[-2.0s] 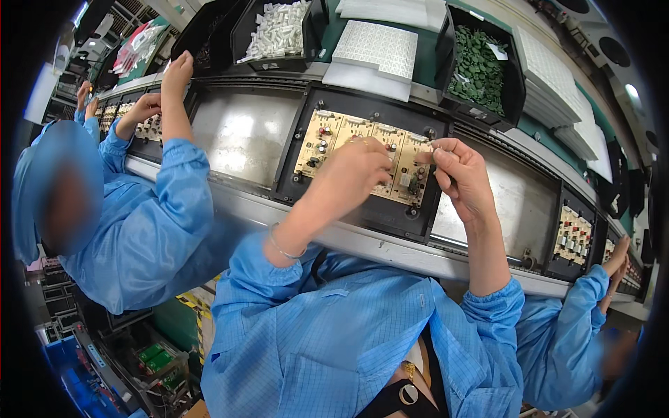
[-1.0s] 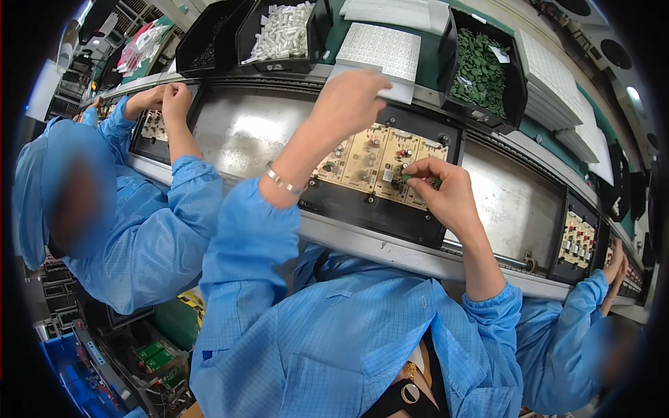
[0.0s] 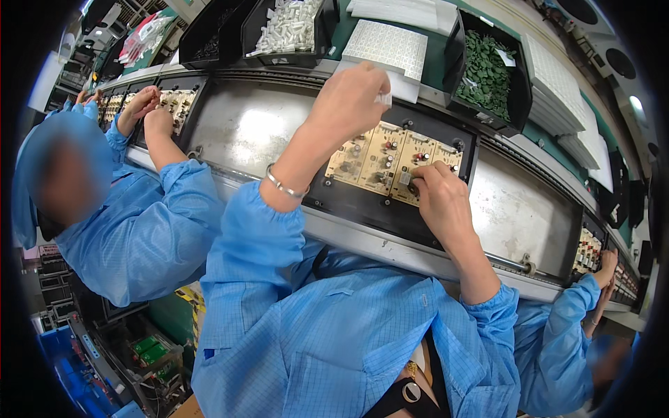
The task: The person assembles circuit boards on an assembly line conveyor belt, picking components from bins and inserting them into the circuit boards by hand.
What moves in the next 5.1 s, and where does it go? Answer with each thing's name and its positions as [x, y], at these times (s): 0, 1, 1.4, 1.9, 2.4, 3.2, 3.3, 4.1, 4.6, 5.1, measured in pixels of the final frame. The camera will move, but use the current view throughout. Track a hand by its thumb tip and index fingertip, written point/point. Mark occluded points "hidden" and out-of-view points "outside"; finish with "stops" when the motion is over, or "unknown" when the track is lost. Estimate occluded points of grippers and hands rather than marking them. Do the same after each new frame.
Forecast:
black carrier with circuit boards: [391, 167] [391, 167] [391, 167] [391, 167] [391, 167] [391, 167] [391, 167] [391, 167] [440, 173] [487, 197]
handful of green disc components: [414, 186] [438, 171] [415, 167] [408, 177] [412, 184] [419, 167] [414, 173] [399, 181] hidden hidden
pair of white box capacitors: [385, 99] [387, 165] [369, 153] [369, 157] [377, 162] [377, 162] [377, 162] [377, 162] hidden hidden
pair of white box capacitors: hidden hidden hidden hidden hidden [411, 65] [410, 64] [394, 122] stops
left hand: [383, 102]/[379, 89] [381, 173]/[391, 165] [351, 163]/[363, 156] [358, 168]/[373, 159] [383, 116]/[386, 104] [409, 82]/[409, 71] [408, 82]/[409, 71] [398, 128]/[399, 112] stops
right hand: [420, 181]/[419, 175] [440, 148]/[420, 139] [420, 169]/[415, 162] [416, 178]/[414, 170] [418, 181]/[418, 175] [418, 174]/[417, 154] [415, 180]/[413, 164] [407, 178]/[405, 173] [370, 205]/[364, 182] [397, 188]/[408, 195]

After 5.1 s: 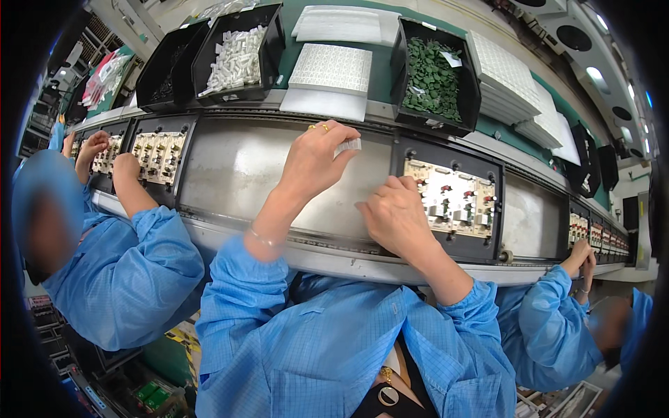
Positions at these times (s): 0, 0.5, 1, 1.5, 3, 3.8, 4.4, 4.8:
black carrier with circuit boards: [447, 202] [485, 213] stops
handful of green disc components: hidden hidden [425, 92] [431, 83] [353, 197] [286, 193] [187, 166] [187, 174]
pair of white box capacitors: [350, 145] [355, 151] [355, 151] [353, 153] [236, 201] [190, 221] [178, 244] [141, 191]
left hand: [352, 151]/[354, 137] [357, 155]/[359, 142] [358, 156]/[360, 143] [356, 160]/[359, 145] [249, 206]/[244, 192] [206, 230]/[202, 212] [199, 257]/[201, 242] [162, 207]/[162, 192]
right hand: [362, 206]/[374, 210] [410, 160]/[411, 141] [423, 103]/[426, 94] [436, 90]/[425, 82] [348, 197]/[346, 192] [268, 203]/[264, 189] [190, 167]/[189, 158] [190, 169]/[190, 163]

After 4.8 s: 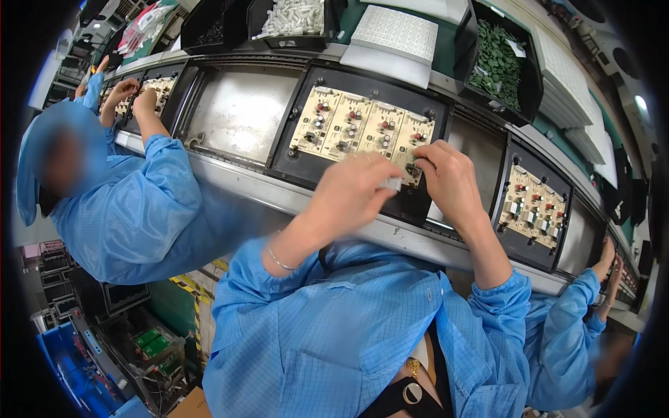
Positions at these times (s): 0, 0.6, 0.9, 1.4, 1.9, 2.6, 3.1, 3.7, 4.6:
handful of green disc components: [414, 163] [415, 167] [450, 134] [455, 143] [440, 137] [429, 144] [424, 150] [394, 141] [392, 154]
pair of white box capacitors: [391, 184] [394, 156] [405, 160] [408, 161] [374, 148] stops
left hand: [391, 197]/[400, 183] [388, 164]/[397, 148] [397, 164]/[409, 152] [391, 162]/[401, 159] [365, 151]/[374, 141] [364, 150]/[372, 147] [329, 69]/[340, 52] [338, 55]/[342, 46] [324, 35]/[320, 25]
right hand: [422, 160]/[419, 153] [421, 161]/[419, 154] [449, 133]/[438, 125] [455, 122]/[436, 108] [430, 132]/[417, 112] [415, 136]/[400, 119] [412, 124]/[397, 123] [396, 143]/[388, 134] [398, 151]/[398, 147]

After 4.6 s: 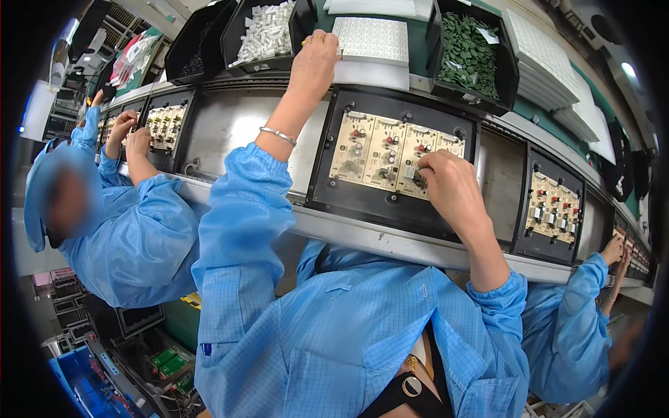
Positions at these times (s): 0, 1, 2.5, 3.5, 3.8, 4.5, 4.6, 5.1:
handful of green disc components: [421, 173] [425, 146] [401, 159] [398, 168] [398, 168] [393, 155] [392, 152] [388, 141]
pair of white box capacitors: [338, 52] [383, 161] [352, 153] stops
pair of white box capacitors: hidden hidden hidden hidden [318, 49] [312, 51] [317, 64] [341, 102]
left hand: [337, 56]/[333, 45] [375, 168]/[384, 155] [342, 158]/[358, 145] [325, 78]/[323, 62] [324, 62]/[324, 47] [316, 58]/[311, 47] [323, 69]/[317, 59] [345, 107]/[346, 94]
right hand: [427, 170]/[425, 165] [428, 147]/[419, 136] [407, 163]/[404, 154] [405, 167]/[403, 160] [408, 168]/[406, 160] [399, 149]/[399, 143] [395, 140]/[392, 137] [377, 145]/[377, 122]

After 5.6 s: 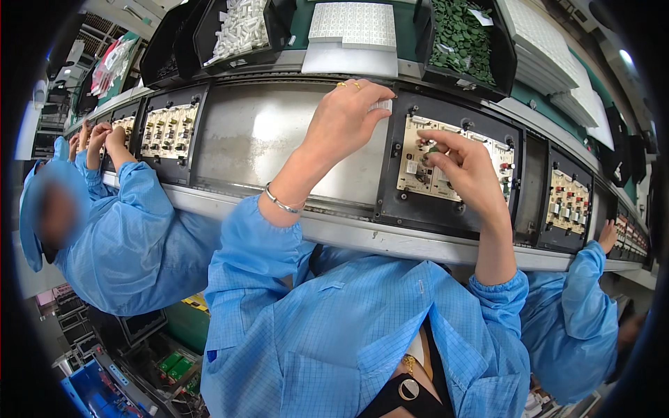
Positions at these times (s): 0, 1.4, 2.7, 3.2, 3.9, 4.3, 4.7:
handful of green disc components: [432, 154] hidden [292, 135] [198, 141] [203, 146] [207, 144] hidden
pair of white box capacitors: [382, 107] [344, 102] [209, 193] [190, 204] [155, 149] [159, 142] [153, 142]
left hand: [385, 111]/[387, 97] [351, 109]/[352, 92] [228, 200]/[227, 181] [214, 213]/[214, 199] [180, 154]/[181, 143] [187, 146]/[188, 128] [184, 144]/[182, 123]
right hand: [432, 162]/[431, 149] [489, 110]/[476, 102] [292, 136]/[295, 126] [202, 142]/[199, 134] [208, 141]/[205, 137] [211, 140]/[209, 136] [222, 52]/[225, 38]

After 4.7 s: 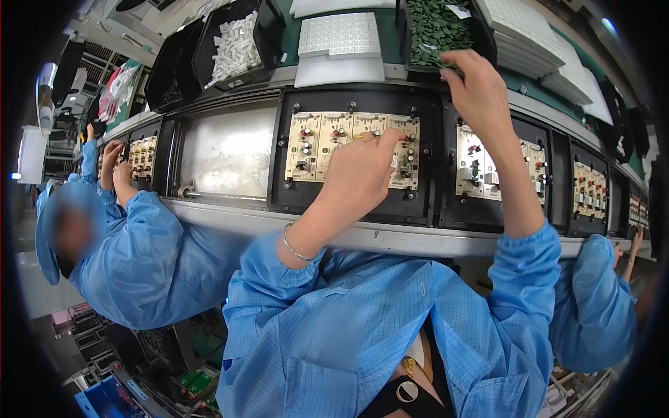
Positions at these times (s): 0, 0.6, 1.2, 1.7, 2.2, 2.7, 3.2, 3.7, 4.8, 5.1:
handful of green disc components: hidden [420, 46] [428, 38] [415, 98] [395, 151] [395, 155] [389, 163] [390, 165] [371, 153] [368, 156]
pair of white box capacitors: [395, 161] [401, 164] [367, 157] [366, 159] [366, 159] [366, 159] [366, 159] [366, 159] hidden hidden
pair of white box capacitors: hidden hidden hidden hidden [321, 54] [322, 54] [319, 62] [330, 138] [322, 153] [321, 157]
left hand: [387, 165]/[398, 140] [394, 168]/[405, 147] [363, 165]/[372, 157] [362, 161]/[371, 140] [327, 66]/[328, 50] [325, 59]/[325, 48] [319, 63]/[316, 55] [334, 143]/[341, 126] [324, 155]/[326, 149] [318, 158]/[323, 150]
right hand: [446, 69]/[446, 55] [430, 57]/[423, 47] [431, 25]/[418, 24] [418, 92]/[403, 87] [392, 153]/[380, 142] [404, 159]/[396, 148] [396, 160]/[392, 154] [398, 160]/[395, 156] [375, 157]/[375, 150] [373, 161]/[370, 151]

